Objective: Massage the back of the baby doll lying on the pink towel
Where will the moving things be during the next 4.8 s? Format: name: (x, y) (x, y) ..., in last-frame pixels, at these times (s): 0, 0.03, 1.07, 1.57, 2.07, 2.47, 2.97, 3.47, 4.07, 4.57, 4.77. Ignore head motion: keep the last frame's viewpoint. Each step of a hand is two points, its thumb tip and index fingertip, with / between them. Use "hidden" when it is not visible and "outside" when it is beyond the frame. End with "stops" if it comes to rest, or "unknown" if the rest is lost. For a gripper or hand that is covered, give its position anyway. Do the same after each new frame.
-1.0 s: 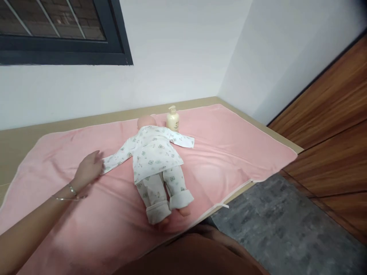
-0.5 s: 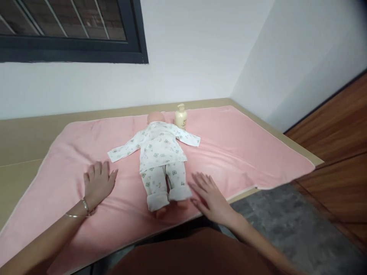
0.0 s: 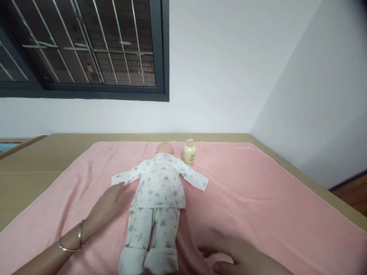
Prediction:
right hand: (209, 263)/(190, 242) (206, 251)/(189, 233) (171, 202)/(169, 186) (165, 203)/(162, 205) (182, 147)/(179, 142) (178, 145)/(180, 139) (165, 162)/(167, 144) (141, 192)/(139, 170) (127, 197)/(141, 159) (136, 198)/(133, 172) (163, 167)/(156, 163)

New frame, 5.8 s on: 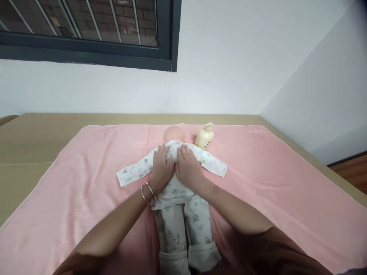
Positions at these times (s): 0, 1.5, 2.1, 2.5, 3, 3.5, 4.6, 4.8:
right hand: (176, 161)/(178, 148) (176, 161)/(179, 147) (176, 155)/(182, 142) (176, 159)/(182, 147) (179, 154)/(184, 144) (178, 156)/(183, 146) (179, 152)/(182, 147) (180, 154)/(186, 145)

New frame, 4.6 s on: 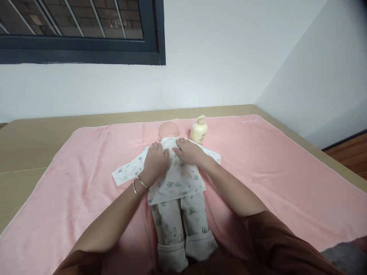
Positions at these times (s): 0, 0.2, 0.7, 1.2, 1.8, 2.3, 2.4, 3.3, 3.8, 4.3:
left hand: (167, 150)/(164, 146) (167, 153)/(167, 146) (165, 153)/(167, 146) (164, 152)/(164, 143) (163, 152)/(163, 145) (163, 153)/(163, 145) (163, 153)/(163, 145) (161, 152)/(161, 145) (169, 143)/(163, 131) (182, 109)/(187, 112)
right hand: (173, 148)/(176, 143) (174, 150)/(180, 140) (173, 151)/(176, 141) (173, 147)/(171, 133) (170, 151)/(169, 140) (169, 149)/(168, 137) (169, 150)/(168, 138) (166, 157)/(163, 145) (180, 137)/(183, 121) (192, 127)/(192, 115)

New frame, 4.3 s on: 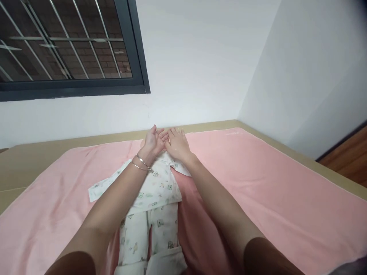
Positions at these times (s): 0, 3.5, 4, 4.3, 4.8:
baby doll in white printed pajamas: (154, 200) (154, 200) (154, 200) (154, 200) (146, 203)
left hand: (156, 126)/(164, 129) (75, 160)/(141, 143) (88, 160)/(133, 138) unknown
right hand: (167, 141)/(168, 131) (125, 176)/(126, 126) outside/(44, 239) outside/(44, 229) (142, 169)/(139, 159)

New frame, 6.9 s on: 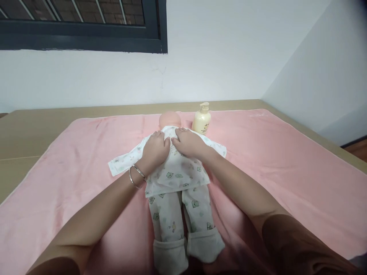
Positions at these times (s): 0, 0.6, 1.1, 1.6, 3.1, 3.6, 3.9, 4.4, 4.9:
left hand: (167, 138)/(166, 137) (168, 139)/(167, 142) (167, 137)/(166, 134) (170, 139)/(170, 132) (170, 139)/(169, 132) (171, 139)/(169, 131) (170, 139)/(169, 131) (170, 139)/(169, 130) (168, 139)/(169, 139)

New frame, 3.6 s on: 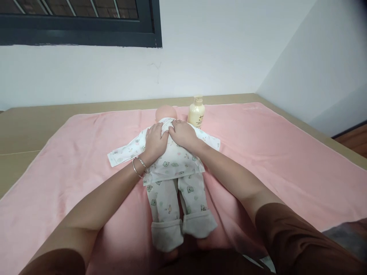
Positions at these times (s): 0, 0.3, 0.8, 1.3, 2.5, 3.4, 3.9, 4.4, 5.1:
left hand: (166, 131)/(164, 124) (166, 131)/(164, 124) (165, 131)/(164, 124) (163, 131)/(165, 132) (164, 129)/(162, 133) (164, 132)/(161, 128) (166, 133)/(162, 128) (164, 131)/(161, 129) (165, 134)/(164, 126)
right hand: (171, 127)/(172, 126) (171, 126)/(172, 126) (170, 127)/(172, 123) (168, 129)/(174, 124) (168, 129)/(173, 122) (169, 136)/(171, 128) (170, 132)/(173, 132) (168, 131)/(172, 135) (170, 126)/(171, 126)

